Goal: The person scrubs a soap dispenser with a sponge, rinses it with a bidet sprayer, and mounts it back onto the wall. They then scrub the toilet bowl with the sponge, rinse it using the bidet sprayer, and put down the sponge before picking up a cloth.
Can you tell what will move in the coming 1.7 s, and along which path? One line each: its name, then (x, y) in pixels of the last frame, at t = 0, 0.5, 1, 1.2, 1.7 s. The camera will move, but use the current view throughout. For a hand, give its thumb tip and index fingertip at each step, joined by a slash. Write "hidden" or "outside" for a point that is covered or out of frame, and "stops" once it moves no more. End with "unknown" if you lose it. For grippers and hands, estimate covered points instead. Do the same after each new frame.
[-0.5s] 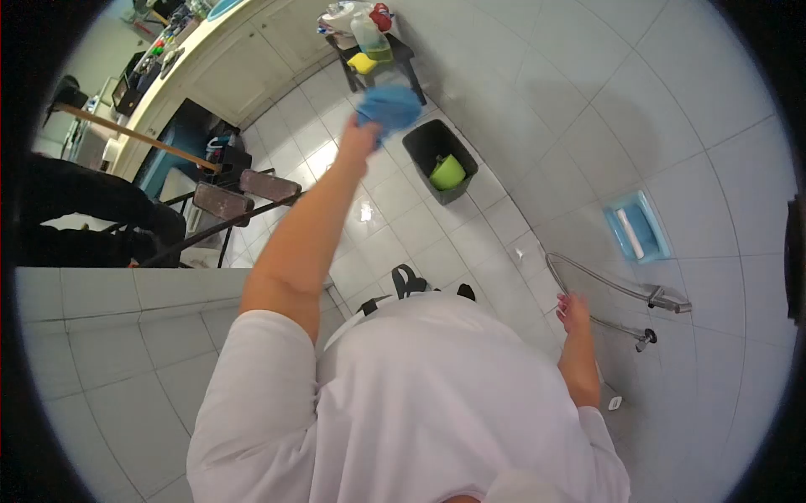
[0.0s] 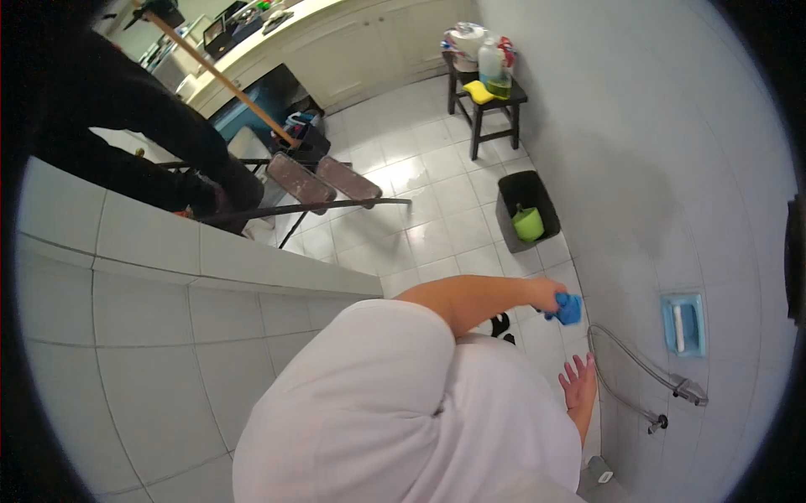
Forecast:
blue cloth: (567, 308) (558, 389) (545, 460) (539, 481) outside
left hand: (554, 310)/(561, 301) (490, 234)/(494, 236) (286, 192)/(286, 194) (368, 310)/(363, 314) (435, 339)/(445, 326)
right hand: (592, 357)/(589, 353) (562, 390)/(570, 384) (546, 460)/(554, 458) (548, 475)/(556, 473) outside/(519, 502)

